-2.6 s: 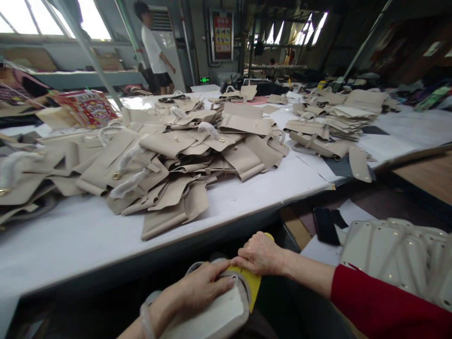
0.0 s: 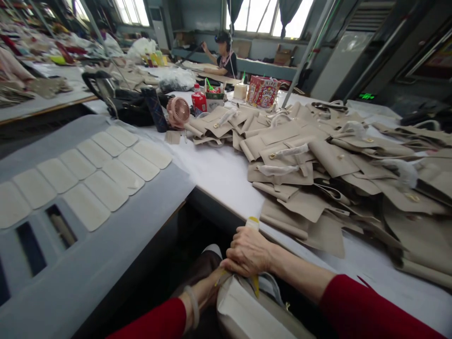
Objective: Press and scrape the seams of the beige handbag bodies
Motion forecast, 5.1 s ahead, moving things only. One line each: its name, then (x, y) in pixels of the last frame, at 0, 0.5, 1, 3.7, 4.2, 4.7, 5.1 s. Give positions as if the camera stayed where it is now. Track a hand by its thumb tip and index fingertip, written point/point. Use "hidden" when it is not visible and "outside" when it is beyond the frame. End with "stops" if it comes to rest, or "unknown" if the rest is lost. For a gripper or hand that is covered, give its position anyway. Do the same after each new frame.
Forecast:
beige handbag body: hidden hidden (257, 324) outside outside outside outside
yellow scraper tool: (252, 263) (251, 265) (251, 278) outside (217, 333) (221, 333) outside
right hand: (221, 266)/(236, 262) (221, 269)/(236, 266) (223, 267)/(239, 270) (220, 324)/(193, 317) (223, 318)/(200, 307) (226, 316)/(197, 317) (229, 323)/(197, 329)

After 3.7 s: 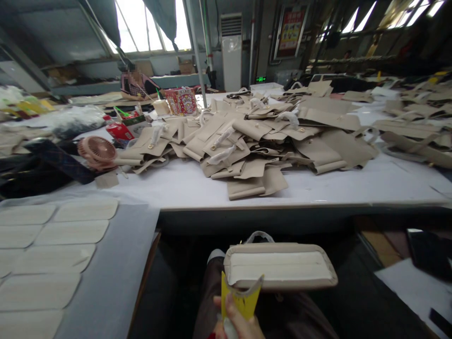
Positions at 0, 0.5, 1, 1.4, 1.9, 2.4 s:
yellow scraper tool: (237, 306) (233, 299) (234, 294) (241, 294) (247, 289) (250, 295)
right hand: (230, 290)/(213, 309) (229, 282)/(213, 297) (230, 279)/(213, 303) (234, 280)/(216, 311) (241, 274)/(223, 310) (250, 285)/(226, 324)

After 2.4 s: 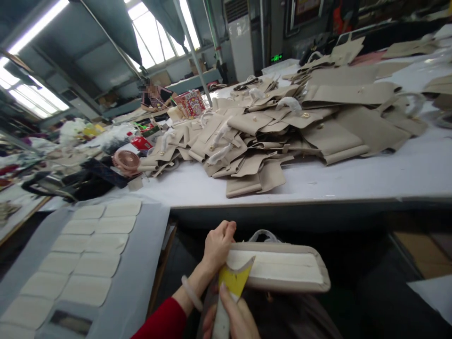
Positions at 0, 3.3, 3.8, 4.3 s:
beige handbag body: (276, 267) (291, 252) stops
yellow scraper tool: (230, 287) (316, 177) stops
beige studded base panel: hidden outside (321, 257) (266, 269)

